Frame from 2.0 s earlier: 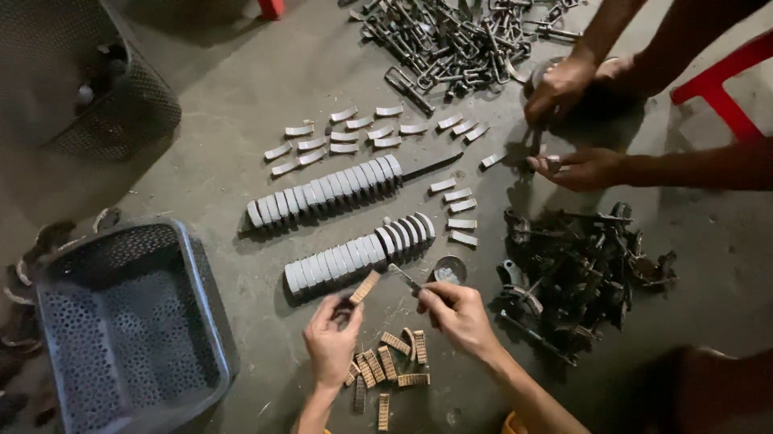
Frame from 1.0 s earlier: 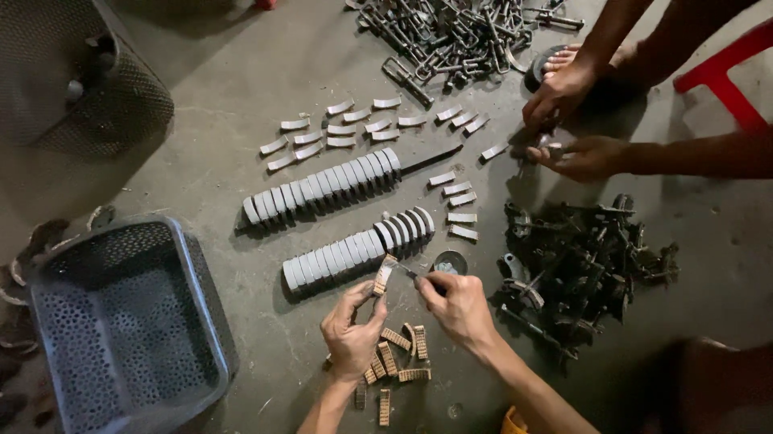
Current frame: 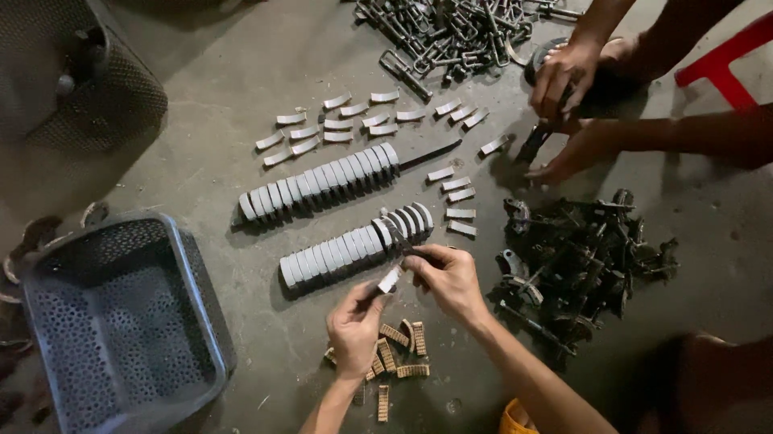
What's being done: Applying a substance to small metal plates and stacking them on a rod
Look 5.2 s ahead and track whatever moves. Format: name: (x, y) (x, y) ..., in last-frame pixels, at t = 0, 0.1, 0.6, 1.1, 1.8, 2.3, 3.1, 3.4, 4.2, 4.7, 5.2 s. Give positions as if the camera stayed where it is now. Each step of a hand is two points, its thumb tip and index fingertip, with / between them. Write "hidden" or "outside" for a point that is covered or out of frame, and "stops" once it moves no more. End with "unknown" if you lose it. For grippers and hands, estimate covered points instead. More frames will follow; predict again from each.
small metal spatula: (402, 242) (402, 241) (405, 276) (402, 272) (404, 277) (447, 255) (468, 263) (462, 235) (398, 293) (397, 295) (399, 305)
small metal cup of paste: (448, 258) (448, 258) (448, 258) (448, 258) (448, 258) (448, 258) (448, 258) (439, 261) (367, 299) (377, 308) (375, 296)
small curved ribbed plate: (391, 277) (384, 267) (375, 267) (377, 268) (379, 274) (372, 254) (463, 163) stops
left hand: (388, 299)/(384, 281) (379, 295)/(370, 277) (374, 290)/(365, 278) (370, 291)/(362, 284) (374, 297)/(366, 286) (370, 279)/(359, 258) (426, 198)/(430, 191) (430, 291)/(416, 251) (338, 276)/(373, 273) (347, 276)/(377, 280) (347, 270)/(381, 267)
right hand: (409, 265)/(403, 260) (416, 258)/(409, 264) (414, 284)/(415, 295) (404, 285)/(404, 272) (413, 285)/(413, 281) (459, 268)/(455, 283) (480, 276)/(478, 275) (466, 247)/(466, 241) (425, 305)/(421, 290) (423, 310)/(414, 304) (409, 316)/(420, 323)

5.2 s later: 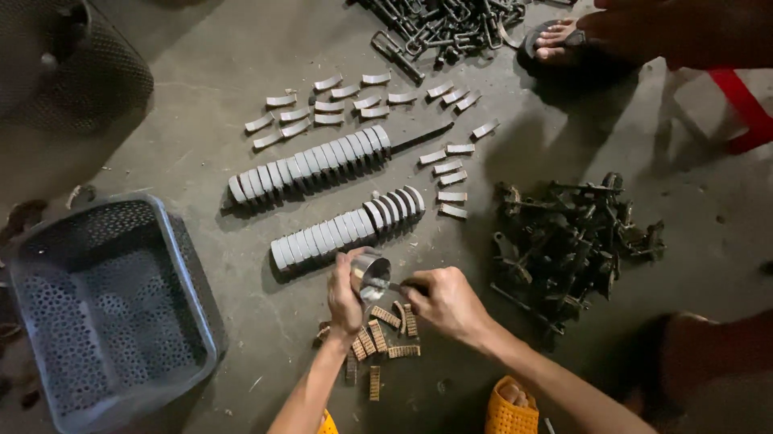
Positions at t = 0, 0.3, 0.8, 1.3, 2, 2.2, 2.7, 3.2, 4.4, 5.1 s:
small metal spatula: (395, 287) (384, 285) (399, 278) (431, 260) (417, 244) (399, 250) (411, 241) (414, 241) (385, 260) (407, 256)
small metal cup of paste: (371, 276) (369, 276) (371, 272) (397, 259) stops
small curved ribbed plate: (385, 316) (385, 316) (385, 316) (385, 316) (358, 278) (365, 250) (377, 244) (385, 249) (375, 248) (381, 259)
left hand: (343, 251)/(376, 249) (336, 252)/(373, 251) (338, 250)/(374, 255) (402, 280)/(383, 236) (350, 298)/(344, 284) (364, 275)/(354, 258) (381, 270)/(369, 254) (384, 274)/(372, 263) (378, 275)/(365, 259) (378, 285)/(368, 277)
right hand: (405, 297)/(415, 304) (396, 292)/(395, 301) (408, 291)/(404, 281) (437, 270)/(438, 261) (425, 258)/(417, 255) (411, 261)/(408, 273) (426, 254)/(424, 253) (423, 254)/(418, 250) (398, 277)/(391, 275) (415, 268)/(415, 263)

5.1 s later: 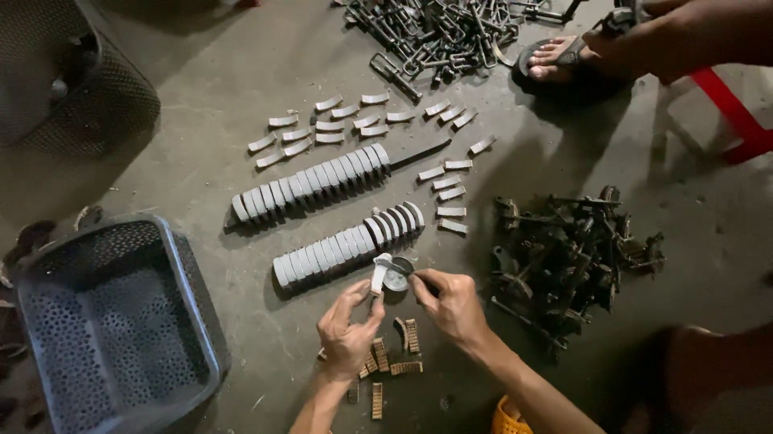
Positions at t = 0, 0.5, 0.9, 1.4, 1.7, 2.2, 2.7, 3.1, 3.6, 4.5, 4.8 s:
small metal spatula: (405, 271) (451, 276) (455, 299) (460, 282) (424, 266) (402, 271) (403, 260) (395, 267) (405, 264) (377, 265) (394, 244)
small curved ribbed plate: (379, 275) (363, 259) (459, 176) (473, 172) stops
small curved ribbed plate: hidden (337, 353) (337, 353) (337, 353) (338, 341) (339, 323) (322, 292) (361, 260) (367, 258) (383, 306) (389, 281)
left hand: (377, 300)/(367, 293) (360, 282)/(350, 268) (451, 182)/(452, 168) (431, 181)/(432, 173) (344, 332)/(345, 316) (334, 339)/(330, 315) (319, 317)/(308, 303) (361, 282)/(349, 265) (371, 282)/(358, 269) (375, 284)/(387, 267) (386, 308)/(364, 275)
right hand: (413, 284)/(413, 278) (455, 289)/(453, 276) (462, 314)/(461, 301) (465, 295)/(465, 280) (430, 280)/(429, 267) (409, 285)/(408, 271) (413, 277)/(406, 276) (408, 284)/(398, 284) (416, 280)/(410, 274) (394, 285)/(385, 272) (402, 266)/(399, 255)

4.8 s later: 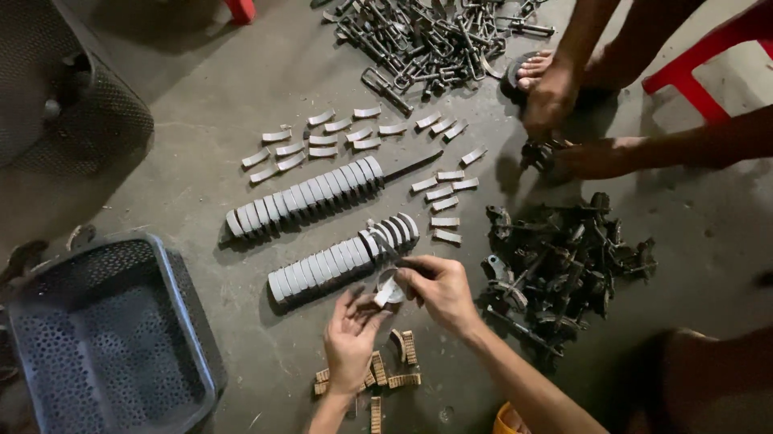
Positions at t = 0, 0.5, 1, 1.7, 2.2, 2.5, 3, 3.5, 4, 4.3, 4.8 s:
small metal spatula: (390, 254) (385, 284) (385, 290) (471, 226) (447, 239) (407, 257) (407, 267) (401, 264) (398, 271) (389, 276) (428, 240)
small curved ribbed plate: (386, 292) (370, 275) (367, 275) (427, 264) (447, 245) stops
small curved ribbed plate: (338, 367) (338, 367) (338, 367) (338, 367) (338, 367) (338, 367) (321, 358) (356, 274) (372, 264) (368, 264) (376, 272)
left hand: (384, 318)/(362, 285) (372, 303)/(361, 290) (370, 302)/(358, 289) (421, 285)/(416, 269) (393, 280)/(393, 265) (330, 381)/(323, 367) (308, 374)/(305, 360) (353, 298)/(342, 287) (378, 290)/(366, 275) (372, 290)/(358, 276) (372, 292)/(359, 268)
right hand: (399, 277)/(396, 265) (403, 302)/(396, 302) (401, 305)/(395, 303) (484, 245)/(475, 246) (464, 255)/(459, 252) (419, 272)/(414, 260) (418, 282)/(412, 274) (417, 279)/(406, 284) (412, 280)/(405, 284) (403, 293)/(397, 288) (441, 262)/(436, 256)

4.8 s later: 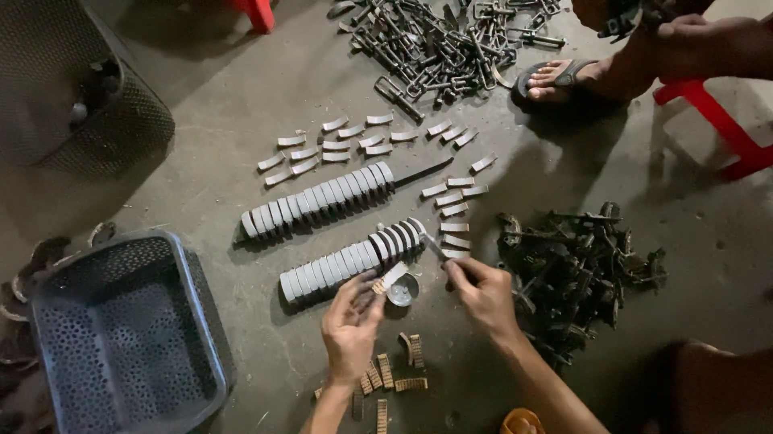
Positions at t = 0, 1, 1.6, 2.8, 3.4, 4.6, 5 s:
small metal spatula: (437, 248) (391, 284) (407, 277) (424, 257) (405, 282) (393, 284) (395, 284)
small curved ribbed plate: (389, 278) (380, 275) (383, 279) (449, 269) stops
small curved ribbed plate: (319, 392) (319, 392) (319, 392) (319, 392) (314, 364) (355, 287) (366, 289)
left hand: (382, 299)/(370, 275) (382, 301)/(370, 283) (384, 303)/(373, 287) (360, 325)/(351, 319) (315, 373)/(304, 367) (363, 307)/(348, 291) (378, 311)/(364, 296)
right hand: (451, 270)/(445, 264) (405, 301)/(397, 300) (417, 291)/(414, 284) (440, 272)/(434, 271) (414, 298)/(412, 280) (406, 302)/(403, 309) (408, 298)/(404, 299)

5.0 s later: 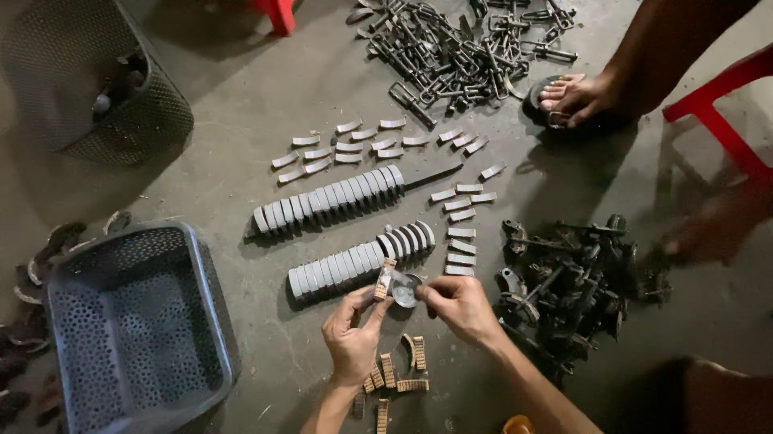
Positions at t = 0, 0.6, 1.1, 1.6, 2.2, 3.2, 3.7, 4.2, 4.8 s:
small metal spatula: (407, 281) (420, 275) (392, 273) (418, 276) (416, 283) (399, 277) (413, 259) (415, 285) (418, 282)
small curved ribbed plate: (384, 278) (395, 282) (390, 313) (376, 281) (383, 278) (393, 315) (400, 290) (386, 285) (395, 290)
left hand: (391, 305)/(378, 289) (396, 308)/(385, 299) (382, 297)/(394, 276) (370, 303)/(359, 291) (382, 306)/(370, 294) (388, 302)/(397, 287) (392, 314)/(385, 298) (386, 307)/(376, 298) (393, 313)/(381, 302)
right hand: (420, 295)/(415, 296) (430, 285)/(429, 282) (408, 296)/(397, 281) (429, 290)/(421, 293) (425, 296)/(420, 297) (412, 299)/(407, 285) (423, 278)/(416, 277) (427, 296)/(426, 304) (425, 296)/(421, 296)

